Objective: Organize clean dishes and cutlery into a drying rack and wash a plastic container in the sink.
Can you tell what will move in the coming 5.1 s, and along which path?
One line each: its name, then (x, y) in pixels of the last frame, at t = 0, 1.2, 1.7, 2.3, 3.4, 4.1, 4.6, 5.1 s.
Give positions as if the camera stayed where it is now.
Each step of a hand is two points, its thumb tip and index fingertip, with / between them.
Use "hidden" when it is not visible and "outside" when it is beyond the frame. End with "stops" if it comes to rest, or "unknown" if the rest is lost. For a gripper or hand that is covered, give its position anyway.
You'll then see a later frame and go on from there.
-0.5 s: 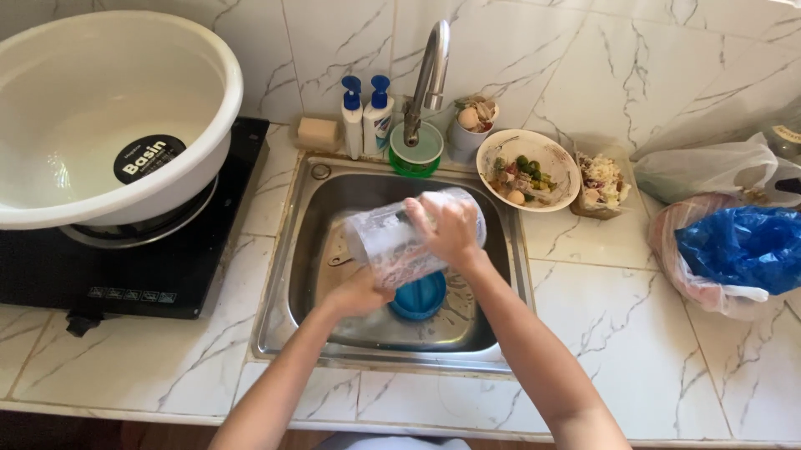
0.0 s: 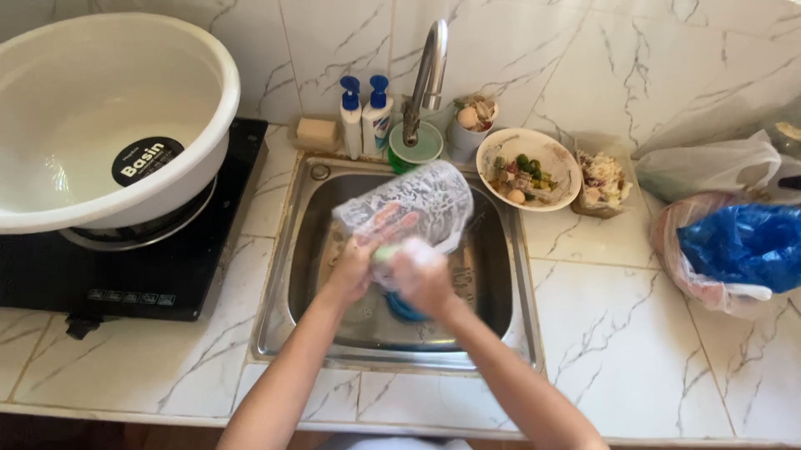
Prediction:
clear plastic pitcher: (407, 212) (387, 243) (450, 211) (605, 245) stops
round blue plastic lid: (405, 304) (405, 304) (405, 304) (405, 304) (405, 276) (409, 263) (397, 245) (403, 244)
green soapy sponge: (387, 254) (450, 204) (442, 232) (434, 261) (417, 254) (422, 230) (409, 274) (387, 267)
left hand: (374, 224)/(397, 213) (360, 271)/(364, 239) (424, 251)/(433, 236) (581, 264)/(595, 261) (402, 250)/(391, 245) (399, 237)/(393, 227) (385, 215)/(383, 209) (387, 212)/(388, 210)
right hand: (401, 250)/(403, 250) (459, 213)/(449, 194) (472, 238)/(445, 238) (447, 257)/(422, 262) (425, 265)/(421, 260) (407, 237)/(403, 237) (414, 271)/(401, 265) (400, 270)/(385, 258)

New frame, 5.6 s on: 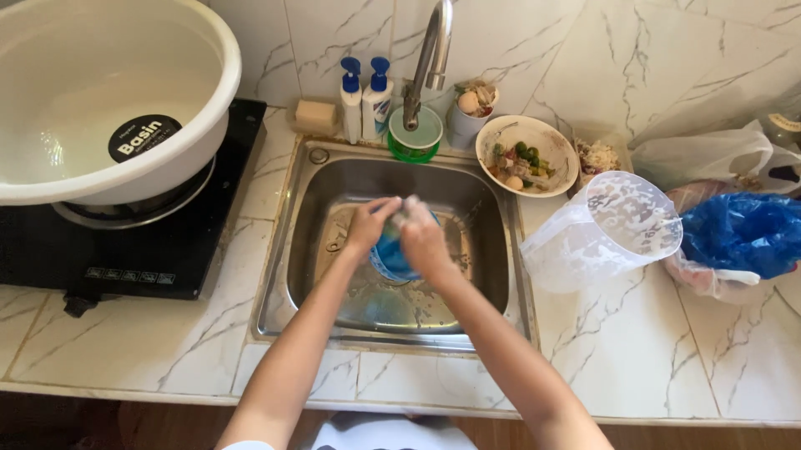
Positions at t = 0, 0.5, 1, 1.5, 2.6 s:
round blue plastic lid: (396, 249) (394, 214) (413, 225) (408, 245) (406, 245)
green soapy sponge: (398, 221) (380, 253) hidden hidden (439, 199)
left hand: (394, 202)/(397, 199) (384, 197)/(377, 186) (372, 198)/(387, 208) (403, 213)/(401, 226) (393, 217)/(402, 222)
right hand: (404, 231)/(394, 223) (394, 263)/(391, 249) (444, 189)/(438, 203) (411, 215)/(416, 220) (421, 190)/(421, 195)

